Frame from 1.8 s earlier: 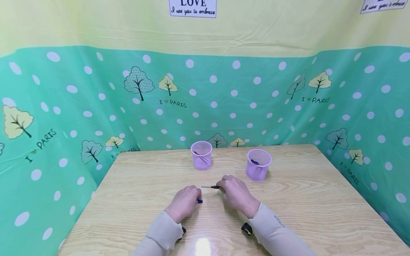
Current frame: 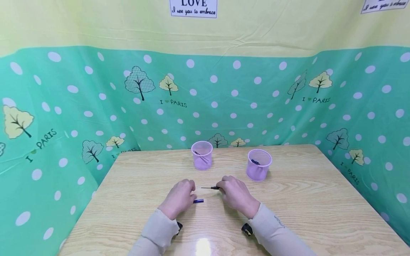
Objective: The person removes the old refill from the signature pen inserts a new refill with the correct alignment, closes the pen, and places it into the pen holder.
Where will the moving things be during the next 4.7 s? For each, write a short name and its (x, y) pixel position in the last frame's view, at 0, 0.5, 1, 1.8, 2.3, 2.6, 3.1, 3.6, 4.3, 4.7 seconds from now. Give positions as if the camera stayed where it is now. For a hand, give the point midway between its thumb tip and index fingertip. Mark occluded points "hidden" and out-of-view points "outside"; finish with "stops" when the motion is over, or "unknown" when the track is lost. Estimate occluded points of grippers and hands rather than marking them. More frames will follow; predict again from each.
left hand: (192, 195) (198, 190) (201, 191) (203, 195) (202, 195) (201, 194) (200, 193) (199, 193) (197, 193) (196, 193)

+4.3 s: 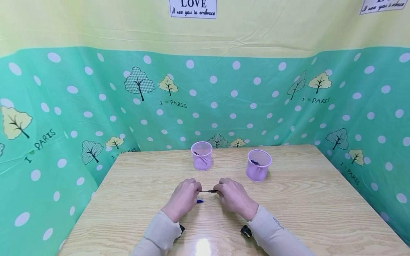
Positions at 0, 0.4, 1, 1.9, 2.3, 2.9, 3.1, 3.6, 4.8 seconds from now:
left hand: (197, 193) (196, 193) (194, 192) (192, 192) (191, 191) (189, 191) (188, 192) (187, 192) (187, 198)

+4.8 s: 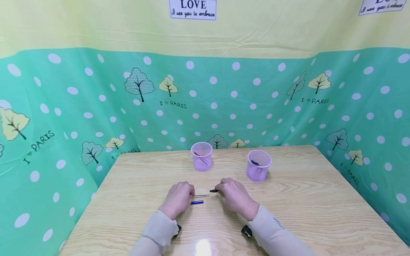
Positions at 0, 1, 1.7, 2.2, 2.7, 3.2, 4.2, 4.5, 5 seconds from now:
left hand: (187, 198) (187, 199) (187, 198) (187, 199) (186, 199) (186, 199) (185, 195) (182, 194) (179, 190)

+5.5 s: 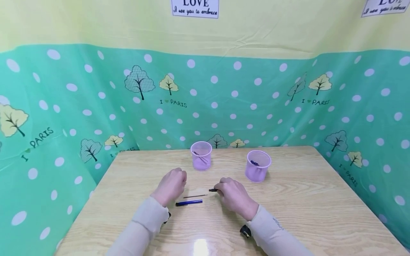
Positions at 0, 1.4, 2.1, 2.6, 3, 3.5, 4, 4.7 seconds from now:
left hand: (179, 184) (183, 161) (193, 158) unknown

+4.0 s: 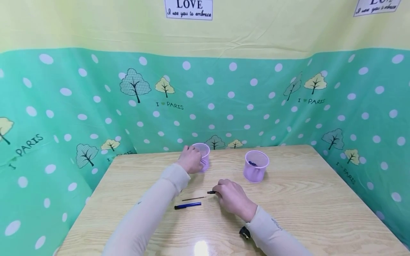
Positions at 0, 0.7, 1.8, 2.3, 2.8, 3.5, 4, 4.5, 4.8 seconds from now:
left hand: (197, 164) (198, 164) (196, 163) (196, 162) (195, 163) (192, 163) (189, 163) stops

